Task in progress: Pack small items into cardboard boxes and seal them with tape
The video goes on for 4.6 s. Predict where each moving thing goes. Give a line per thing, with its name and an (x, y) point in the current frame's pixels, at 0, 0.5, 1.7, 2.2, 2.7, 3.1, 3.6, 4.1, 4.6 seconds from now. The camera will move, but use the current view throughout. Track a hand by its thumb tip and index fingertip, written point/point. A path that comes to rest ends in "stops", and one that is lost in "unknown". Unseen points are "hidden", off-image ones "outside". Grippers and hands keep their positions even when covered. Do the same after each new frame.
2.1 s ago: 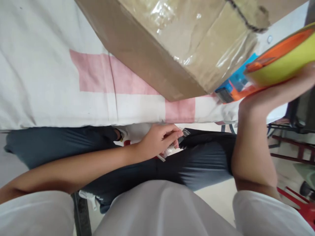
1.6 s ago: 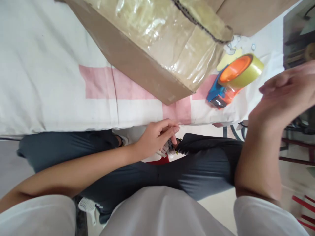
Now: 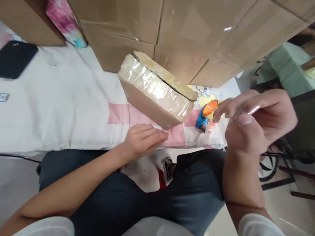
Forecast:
strip of clear tape: (231, 121) (218, 96) (196, 84) (197, 81) (191, 79) (190, 79) (189, 79) (185, 75) (183, 79)
left hand: (163, 138)/(166, 137) (107, 77)/(104, 61) (153, 127)/(164, 132) (155, 127)/(164, 126) (154, 126)/(164, 125) (156, 126)/(166, 123) (156, 127)/(166, 123) (152, 123)/(161, 116) (156, 126)/(163, 123)
right hand: (232, 115)/(245, 118) (216, 96)/(255, 82) (182, 77)/(230, 49) (181, 69)/(216, 49) (174, 69)/(201, 42) (171, 65)/(201, 48) (168, 68)/(199, 48) (169, 66)/(199, 50) (193, 71)/(193, 59)

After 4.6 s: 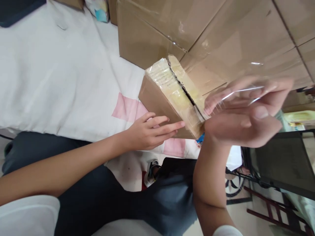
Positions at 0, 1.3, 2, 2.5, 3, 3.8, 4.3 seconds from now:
tape-covered cardboard box: (171, 98) (171, 98) (172, 99) (168, 100) (163, 102) (160, 114) hidden
strip of clear tape: (221, 104) (218, 104) (194, 109) (187, 113) (180, 116) hidden hidden
left hand: (167, 135)/(175, 134) (161, 124)/(168, 121) (158, 121)/(165, 120) (161, 118)/(160, 119) (157, 118)/(155, 120) (146, 89)/(152, 104) unknown
right hand: (250, 106)/(260, 97) (259, 88)/(268, 92) (203, 99)/(202, 106) unknown

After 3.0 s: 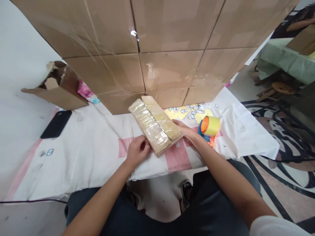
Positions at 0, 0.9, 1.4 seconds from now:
tape-covered cardboard box: (155, 126) (158, 138) hidden
left hand: (148, 144)/(148, 146) (126, 131)/(140, 136) unknown
right hand: (167, 125)/(172, 127) (162, 166)/(166, 155) (163, 183)/(162, 181)

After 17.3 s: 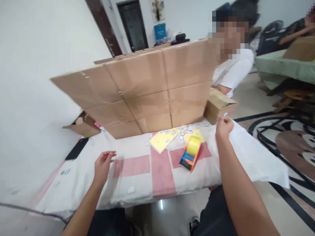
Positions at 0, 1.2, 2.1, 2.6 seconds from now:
cardboard box with torn flaps: (84, 126) (81, 119) (110, 165) (114, 167)
pink tissue pack: (98, 125) (98, 121) (147, 159) (140, 156)
left hand: (114, 152)/(113, 153) (89, 124)/(70, 123) (94, 179)/(81, 155) (93, 166)/(97, 151)
right hand: (220, 115)/(216, 118) (95, 125)/(99, 124) (154, 146)/(157, 149) (141, 165)/(141, 166)

